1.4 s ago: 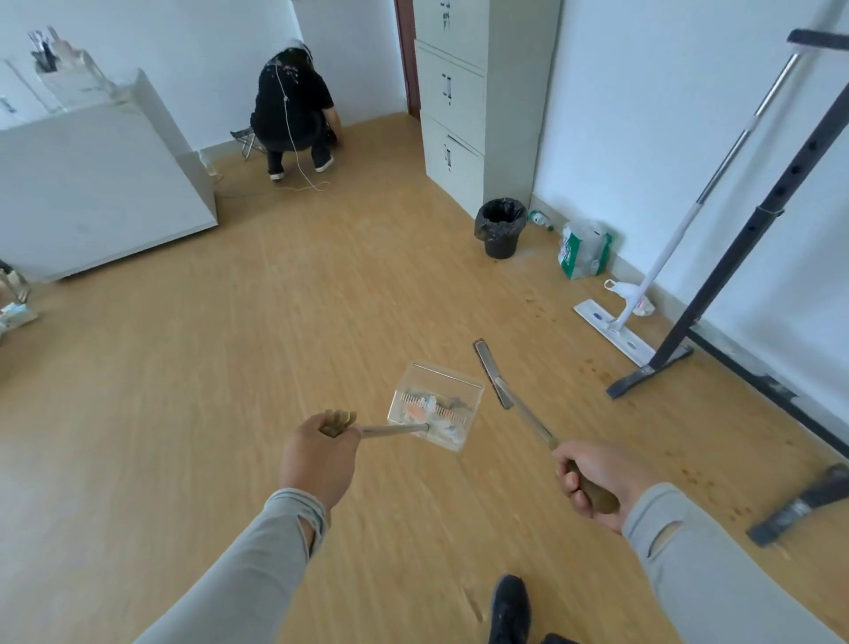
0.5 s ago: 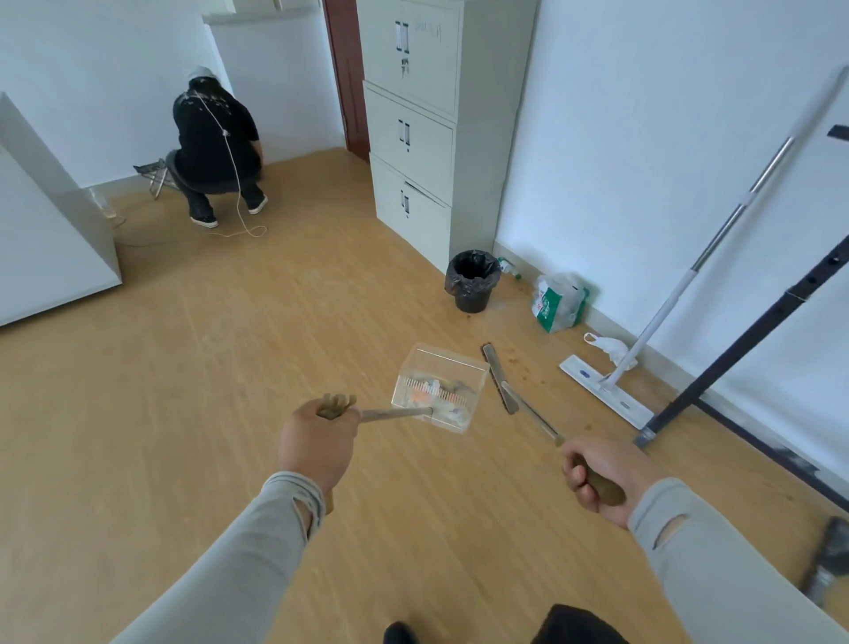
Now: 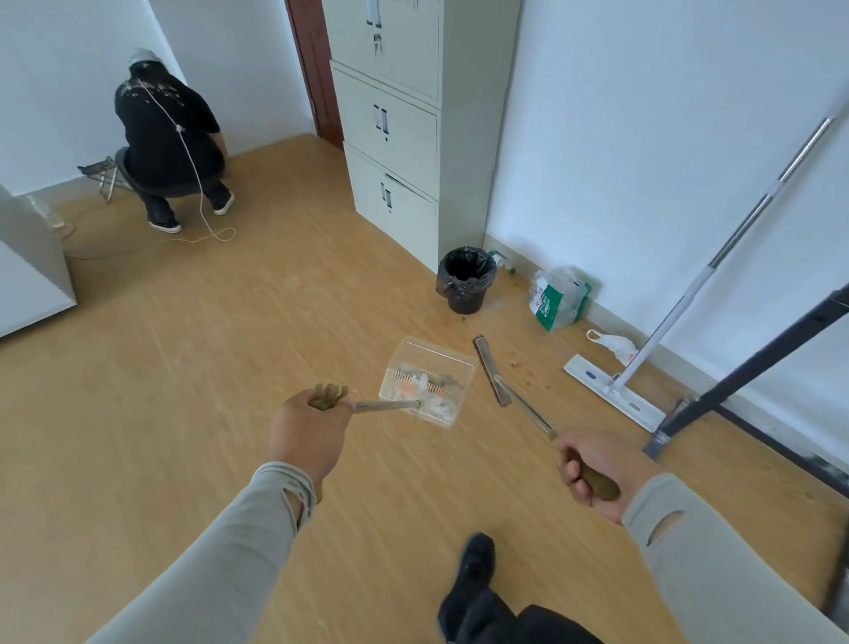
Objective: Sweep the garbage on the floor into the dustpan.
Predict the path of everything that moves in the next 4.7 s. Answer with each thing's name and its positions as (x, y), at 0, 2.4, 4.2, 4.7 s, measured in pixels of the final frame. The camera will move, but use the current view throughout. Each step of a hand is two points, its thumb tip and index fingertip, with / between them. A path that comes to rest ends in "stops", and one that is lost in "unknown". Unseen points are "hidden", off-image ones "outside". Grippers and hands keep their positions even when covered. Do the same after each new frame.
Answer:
clear long-handled dustpan: (427, 382) (520, 246) (522, 254) (508, 261)
broom with brown grip: (523, 405) (547, 220) hidden hidden
left hand: (347, 392)/(344, 400) (476, 249)/(472, 248) (491, 259)/(485, 260) (473, 264)/(469, 263)
right hand: (556, 455)/(560, 455) (556, 234)/(553, 242) unknown

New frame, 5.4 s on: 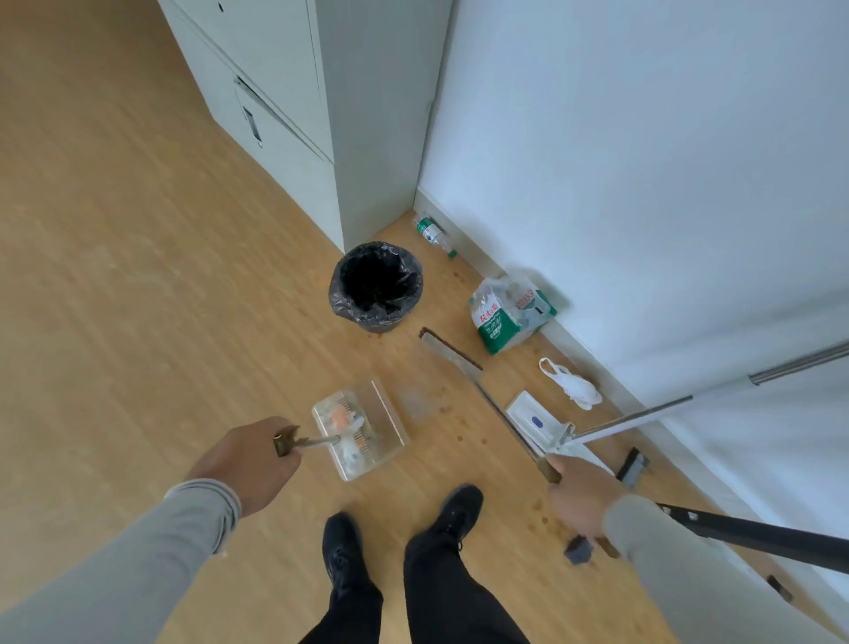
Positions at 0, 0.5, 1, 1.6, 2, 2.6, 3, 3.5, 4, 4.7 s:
clear long-handled dustpan: (358, 429) (338, 443) (351, 449) (349, 448) (344, 457) (350, 459) (339, 466) (311, 474) (256, 467) (239, 465)
broom with brown grip: (501, 414) (492, 471) (468, 468) (486, 468) (425, 496) (427, 513) (489, 490) (398, 505) (393, 412) (377, 409)
left hand: (298, 443)/(295, 439) (289, 442)/(288, 437) (325, 442)/(325, 437) (327, 436)/(324, 437) (326, 440)/(320, 440) (324, 444)/(319, 445) (297, 460)/(288, 467) (275, 471)/(270, 480) (187, 475)/(184, 484) (193, 460)/(189, 466)
right hand: (563, 490)/(545, 469) (620, 576)/(561, 508) (495, 562)/(492, 525) (528, 561)/(524, 533) (512, 612)/(489, 565) (466, 625)/(461, 587) (563, 606)/(549, 589) (479, 600)/(457, 569) (447, 480)/(443, 484) (436, 474)/(435, 459)

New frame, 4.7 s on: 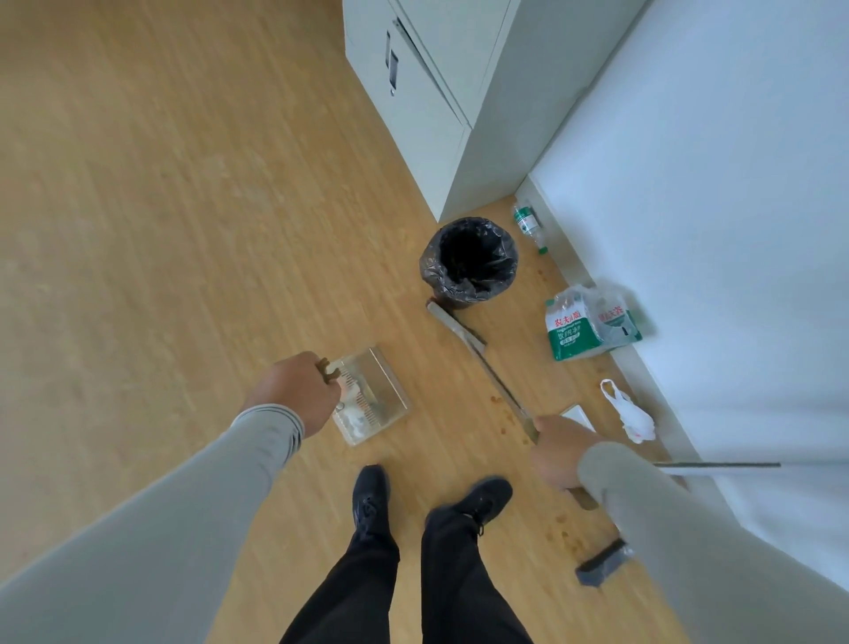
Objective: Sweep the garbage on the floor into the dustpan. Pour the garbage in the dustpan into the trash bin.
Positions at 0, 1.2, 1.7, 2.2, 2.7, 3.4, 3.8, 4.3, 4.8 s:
clear long-handled dustpan: (366, 394) (298, 420) (304, 418) (301, 475) outside (418, 479) (371, 227) (439, 142) (469, 173)
broom with brown grip: (496, 381) (394, 433) (402, 426) (449, 501) outside outside (497, 498) (503, 440) (504, 421)
left hand: (329, 377)/(324, 382) (240, 408)/(237, 415) (250, 408)/(249, 418) (254, 422)/(248, 465) (189, 617)/outside (212, 451)/(203, 468) (247, 194)/(220, 226) (312, 123)/(298, 157) (361, 148)/(340, 169)
right hand: (551, 460)/(541, 445) (486, 481)/(462, 452) (461, 518)/(450, 502) (530, 632)/(511, 587) outside outside (469, 636)/(461, 614) (475, 540)/(474, 531) (466, 517)/(463, 510)

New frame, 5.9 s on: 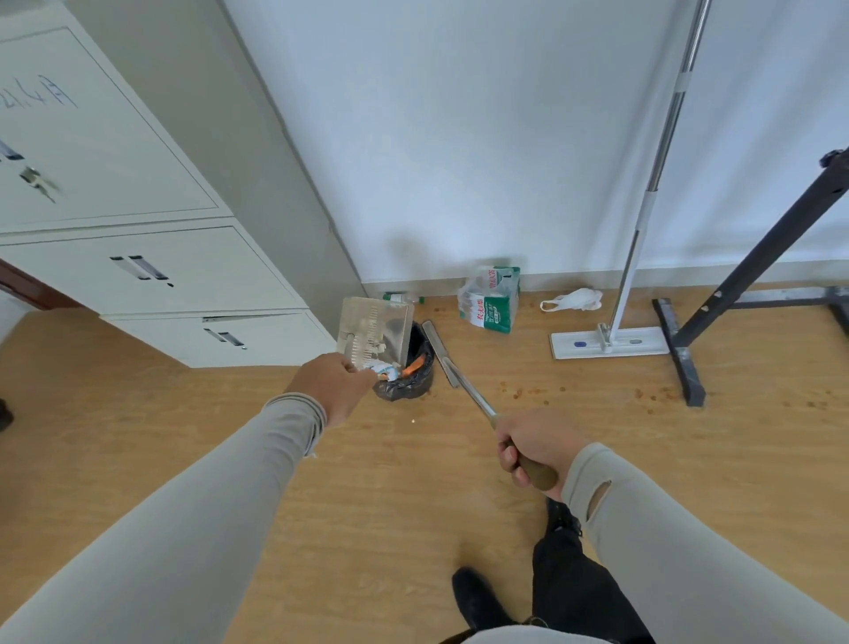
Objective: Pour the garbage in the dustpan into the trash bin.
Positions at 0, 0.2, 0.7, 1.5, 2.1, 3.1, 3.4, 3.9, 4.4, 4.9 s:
clear long-handled dustpan: (375, 335) (380, 340) (370, 331) (375, 320) (363, 321) (372, 322) (364, 321) (364, 336) (339, 367) (347, 502)
broom with brown grip: (471, 390) (473, 391) (478, 393) (476, 399) (471, 406) (477, 414) (474, 413) (470, 417) (472, 415) (500, 438)
left hand: (369, 372)/(352, 386) (360, 365)/(346, 385) (341, 354)/(328, 376) (365, 392)/(351, 401) (354, 410)/(340, 419) (349, 420)/(336, 429) (344, 423)/(332, 428) (321, 413)/(310, 417) (217, 394)/(225, 411) (220, 515)/(223, 526)
right hand: (505, 443)/(499, 438) (509, 445)/(504, 439) (514, 449)/(510, 446) (509, 454)/(507, 451) (505, 460)/(502, 457) (516, 472)/(510, 466) (513, 468)/(508, 465) (510, 471)/(506, 466) (526, 467)/(524, 464) (551, 480)/(547, 484)

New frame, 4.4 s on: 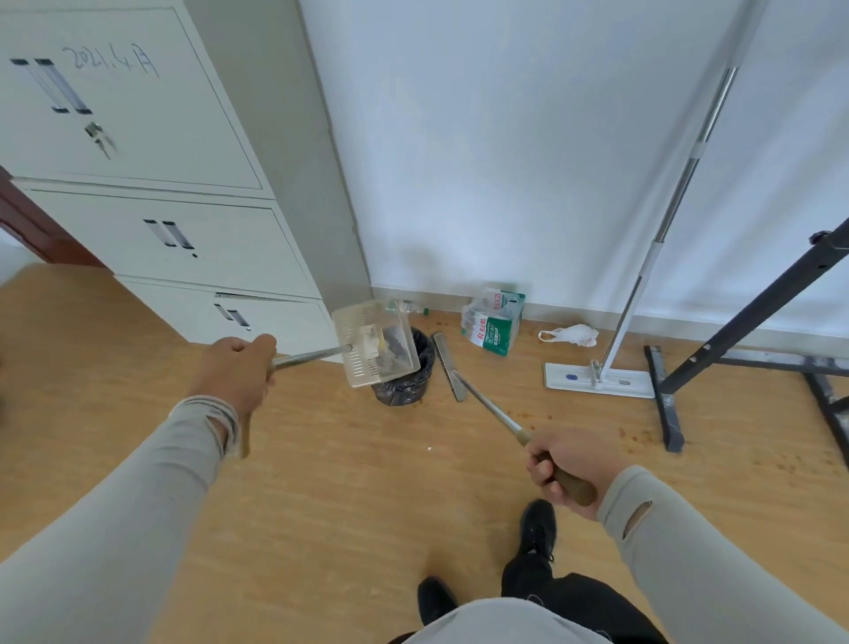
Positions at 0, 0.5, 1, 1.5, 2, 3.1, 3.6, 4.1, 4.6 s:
clear long-handled dustpan: (375, 341) (366, 463) (407, 449) (391, 455) (380, 457) (364, 458) (358, 335) (393, 291) (402, 302)
broom with brown grip: (487, 404) (506, 431) (476, 415) (454, 414) (451, 414) (486, 434) (497, 408) (500, 401) (503, 401)
left hand: (268, 344)/(269, 363) (252, 454)/(252, 465) (350, 454)/(353, 464) (362, 473)/(353, 477) (364, 471)/(355, 470) (282, 404)/(266, 409) (296, 290)/(279, 300) (359, 316)/(359, 315) (320, 380)/(348, 370)
right hand: (531, 456)/(529, 453) (549, 474)/(545, 477) (508, 438)/(509, 444) (486, 451)/(485, 456) (507, 436)/(501, 442) (526, 452)/(523, 455) (534, 441)/(534, 449) (536, 444)/(526, 444) (530, 442)/(525, 444)

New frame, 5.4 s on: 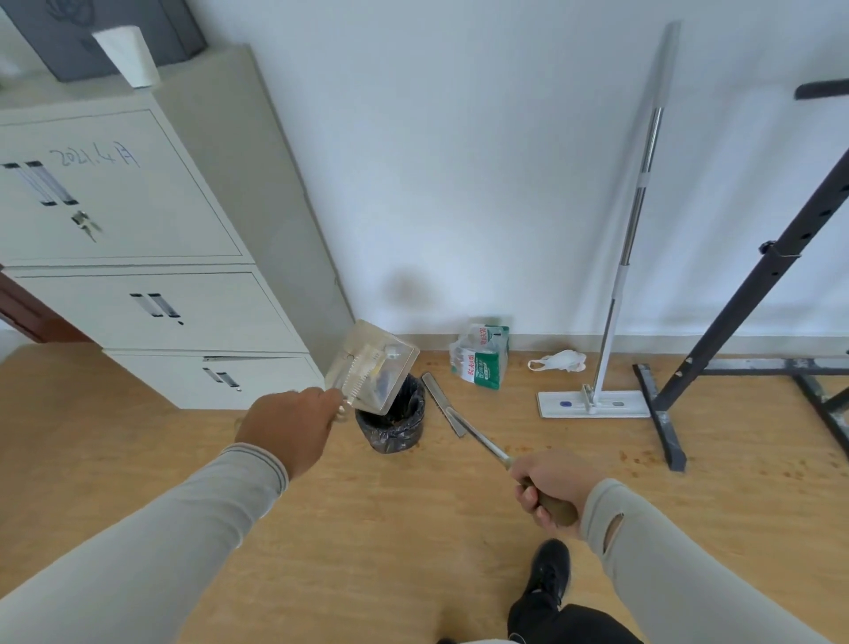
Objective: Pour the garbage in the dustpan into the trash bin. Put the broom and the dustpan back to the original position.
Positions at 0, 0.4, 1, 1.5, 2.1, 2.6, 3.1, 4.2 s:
clear long-handled dustpan: (371, 367) (381, 380) (457, 443) (497, 390) (502, 360) (477, 349) (484, 343) (499, 346)
broom with brown grip: (479, 437) (502, 405) (522, 367) (545, 303) (516, 283) (499, 289) (487, 278) (485, 291)
left hand: (321, 428)/(326, 418) (261, 340)/(257, 346) (364, 390)/(363, 379) (455, 371)/(442, 361) (481, 357)/(462, 359) (494, 336)/(477, 331) (496, 338)/(484, 329) (489, 335)/(481, 328)
right hand: (516, 481)/(512, 482) (563, 441)/(536, 425) (535, 308)/(527, 328) (558, 254)/(546, 251) (518, 261)/(531, 268) (504, 265)/(505, 269) (484, 267)/(497, 261) (492, 280)/(479, 282)

